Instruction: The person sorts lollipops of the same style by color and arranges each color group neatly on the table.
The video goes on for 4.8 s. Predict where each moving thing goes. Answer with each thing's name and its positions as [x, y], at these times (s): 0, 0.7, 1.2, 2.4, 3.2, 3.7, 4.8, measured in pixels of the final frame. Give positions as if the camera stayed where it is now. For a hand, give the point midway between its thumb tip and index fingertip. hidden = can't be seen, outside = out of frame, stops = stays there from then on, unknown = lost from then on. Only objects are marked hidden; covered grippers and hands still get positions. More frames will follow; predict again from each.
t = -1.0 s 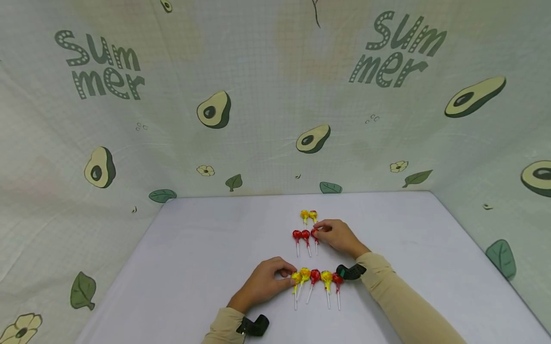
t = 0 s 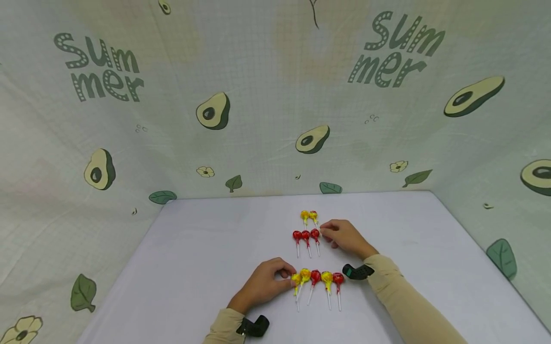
yellow lollipop: [295, 283] [294, 281] [291, 276] [284, 264] [284, 244] [282, 232] [288, 222]
left hand: [298, 282] [297, 280] [293, 274] [286, 261] [285, 241] [284, 229] [290, 219]
right hand: [323, 233] [335, 242] [340, 255] [339, 277] stops

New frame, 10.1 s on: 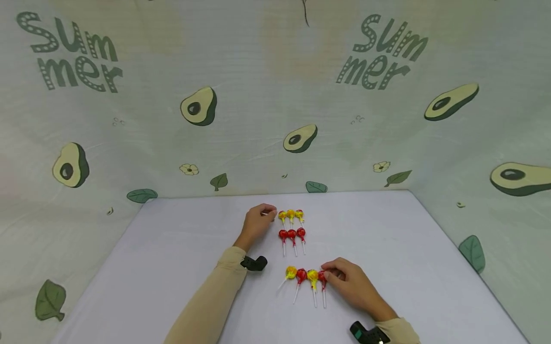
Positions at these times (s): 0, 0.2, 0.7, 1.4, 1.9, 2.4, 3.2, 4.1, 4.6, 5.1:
left hand: [277, 213] [275, 218] [285, 247] [292, 274] [294, 280] stops

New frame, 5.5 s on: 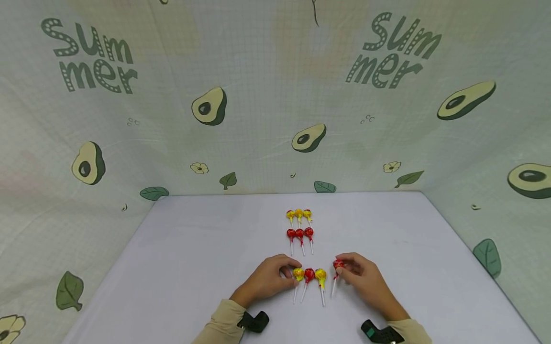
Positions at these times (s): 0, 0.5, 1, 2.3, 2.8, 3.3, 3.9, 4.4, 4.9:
red lollipop: [337, 269] [339, 268] [336, 267] [329, 244] [329, 238] [327, 235] [324, 232] [320, 233] [318, 232]
right hand: [339, 267] [339, 267] [337, 266] [331, 240] [330, 235] [330, 231] [325, 229] [322, 230] [320, 230]

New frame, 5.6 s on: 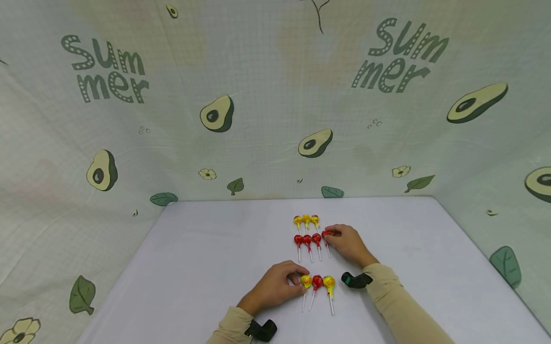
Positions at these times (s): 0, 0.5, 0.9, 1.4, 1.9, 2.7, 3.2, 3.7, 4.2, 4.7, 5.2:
yellow lollipop: [306, 284] [306, 284] [306, 283] [306, 283] [306, 283] [306, 284] [305, 284] [305, 284] [304, 279] [297, 269] [282, 254]
left hand: [311, 287] [310, 287] [310, 287] [310, 287] [310, 287] [310, 284] [310, 283] [309, 283] [306, 278] [300, 268] [283, 251]
right hand: [328, 236] [328, 237] [328, 237] [332, 234] [338, 240] [338, 264] [334, 277] [331, 284] stops

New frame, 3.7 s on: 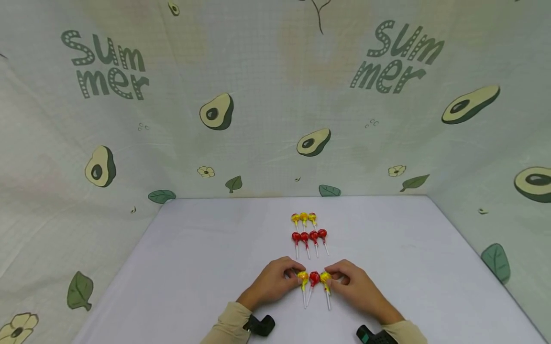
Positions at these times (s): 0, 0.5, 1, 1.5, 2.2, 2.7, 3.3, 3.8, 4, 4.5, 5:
yellow lollipop: [303, 280] [302, 275] [295, 265] [280, 251] [280, 246] [283, 239] [282, 231] [283, 226] [284, 225] [284, 220] [287, 220]
left hand: [307, 279] [304, 275] [298, 265] [281, 248] [282, 243] [283, 236] [282, 228] [283, 223] [283, 222] [284, 218] [287, 218]

